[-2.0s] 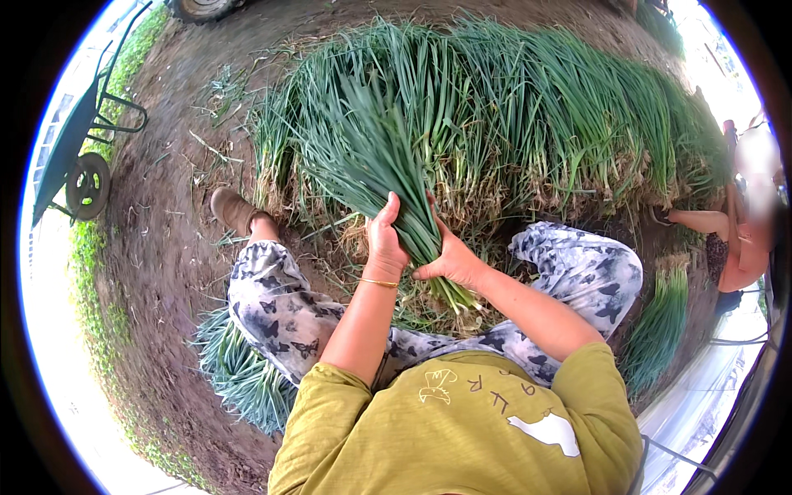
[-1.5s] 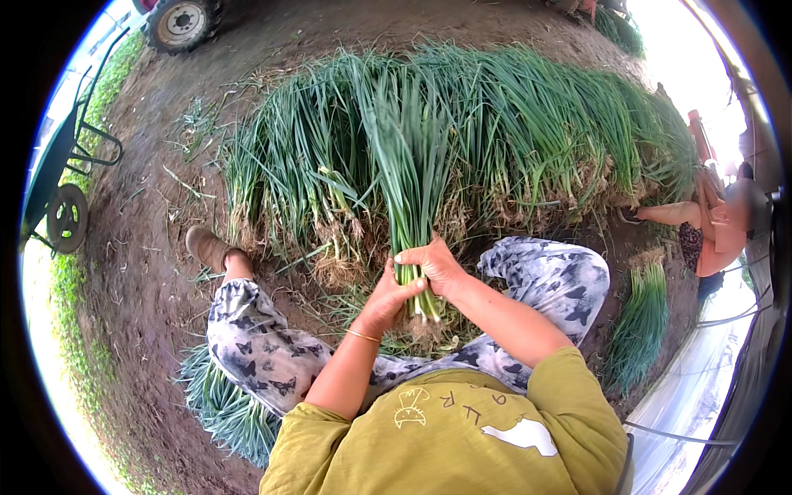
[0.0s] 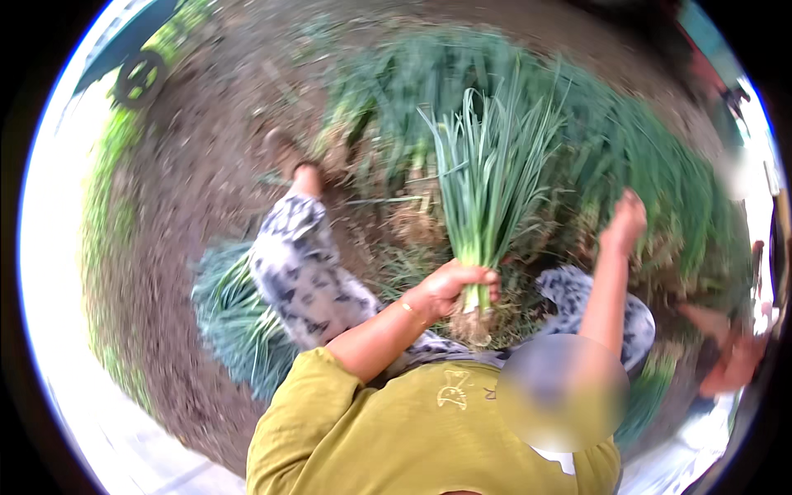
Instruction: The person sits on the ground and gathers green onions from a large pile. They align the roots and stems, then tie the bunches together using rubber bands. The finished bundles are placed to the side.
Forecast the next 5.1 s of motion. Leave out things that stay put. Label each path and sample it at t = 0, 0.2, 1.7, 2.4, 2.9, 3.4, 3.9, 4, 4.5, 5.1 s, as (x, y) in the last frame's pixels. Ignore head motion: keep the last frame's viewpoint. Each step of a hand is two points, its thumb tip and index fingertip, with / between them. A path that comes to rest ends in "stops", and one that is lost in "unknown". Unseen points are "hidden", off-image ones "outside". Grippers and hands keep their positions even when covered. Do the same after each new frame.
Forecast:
large bunch of green onions: (480, 213) (387, 200) hidden hidden hidden hidden hidden hidden hidden hidden
thin green onion: hidden hidden hidden hidden (531, 192) (483, 193) (425, 197) (423, 199) (412, 205) (439, 231)
left hand: (484, 278)/(498, 260) (407, 231)/(428, 195) (255, 205)/(228, 180) (401, 192)/(389, 164) (430, 199)/(428, 176) (461, 216)/(462, 217) (428, 191)/(422, 197) (425, 192)/(420, 198) (414, 200)/(413, 209) (431, 239)/(427, 247)
right hand: (616, 188)/(615, 185) (604, 191)/(601, 187) (443, 265)/(445, 255) (518, 203)/(547, 193) (515, 218)/(522, 223) (484, 226)/(482, 224) (450, 251)/(453, 257) (452, 282)/(458, 282) (437, 272)/(436, 289) (518, 202)/(516, 215)

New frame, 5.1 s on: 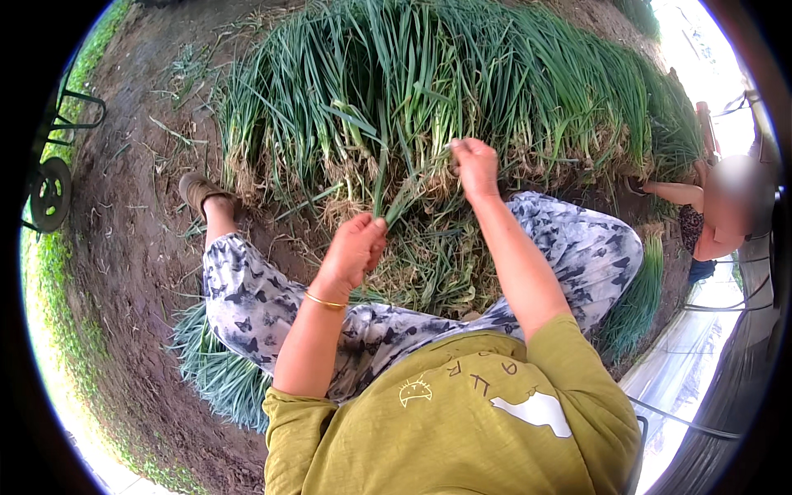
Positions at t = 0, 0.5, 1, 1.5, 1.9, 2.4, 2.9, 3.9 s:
thin green onion: (379, 204) (294, 204) (351, 201) (322, 204) (371, 215) (374, 224) (385, 228) (190, 309)
thin green onion with white base: hidden hidden (371, 177) (352, 207) (403, 225) (399, 226) (412, 230) (206, 302)
left hand: (373, 216)/(372, 226) (314, 193)/(325, 214) (382, 219)/(382, 218) (346, 190)/(352, 200) (398, 224)/(402, 241) (396, 232)/(396, 251) (405, 238)/(402, 256) (177, 302)/(193, 306)
right hand: (452, 146)/(453, 161) (383, 235)/(385, 239) (385, 230)/(382, 242) (420, 275)/(424, 280) (412, 199)/(397, 213) (431, 207)/(427, 209) (460, 209)/(452, 206) (433, 229)/(432, 220)

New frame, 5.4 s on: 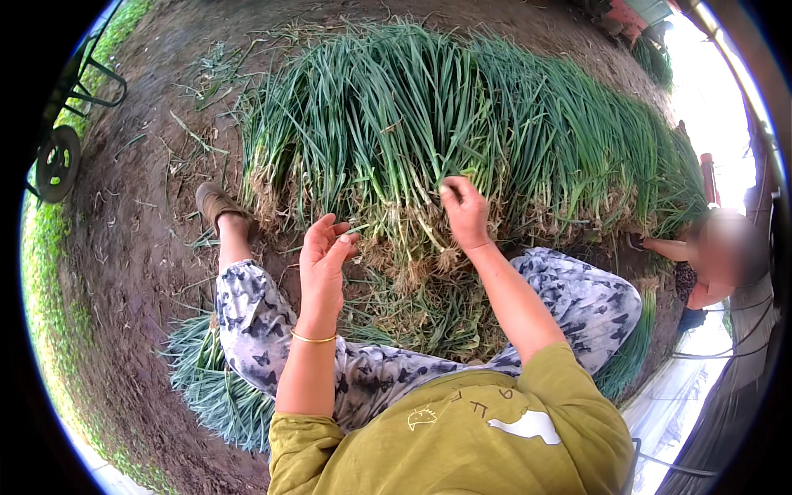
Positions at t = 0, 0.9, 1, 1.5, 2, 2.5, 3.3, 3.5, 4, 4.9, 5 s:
leafy green onion: hidden (383, 207) (374, 222) (342, 222) (375, 236) (384, 228) (375, 234) (375, 237) (364, 235) (375, 233) (362, 235)
left hand: (342, 236)/(333, 216) (373, 230)/(378, 235) (372, 224)/(376, 235) (328, 208)/(333, 218) (372, 229)/(383, 232) (377, 236)/(375, 237) (391, 240)/(388, 244) (387, 238)/(388, 242) (381, 237)/(384, 235) (380, 238)/(383, 239) (363, 231)/(367, 232)
right hand: (442, 190)/(444, 182) (409, 255)/(408, 259) (404, 274)/(402, 277) (452, 297)/(453, 306) (436, 248)/(458, 223) (401, 275)/(398, 273) (409, 270)/(406, 278) (409, 276)/(406, 286) (424, 287)/(425, 279) (406, 262)/(404, 263) (414, 281)/(412, 286)

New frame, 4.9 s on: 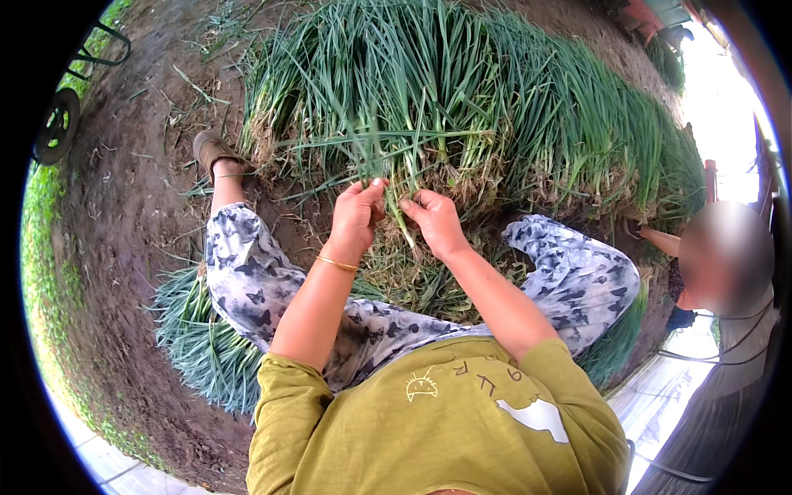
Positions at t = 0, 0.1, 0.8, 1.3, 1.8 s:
leafy green onion: (376, 176) (363, 177) (274, 156) (361, 177) (331, 182)
long slender green onion: (408, 134) (408, 134) (408, 134) (397, 139) (351, 174)
left hand: (381, 181)/(383, 183) (363, 174)/(367, 175) (276, 152)/(287, 153) (380, 178)/(396, 191) (353, 170)/(357, 176)
right hand: (406, 207)/(403, 209) (412, 227)/(410, 233) (412, 230)/(411, 233) (449, 172)/(452, 173) (432, 238)/(442, 249)

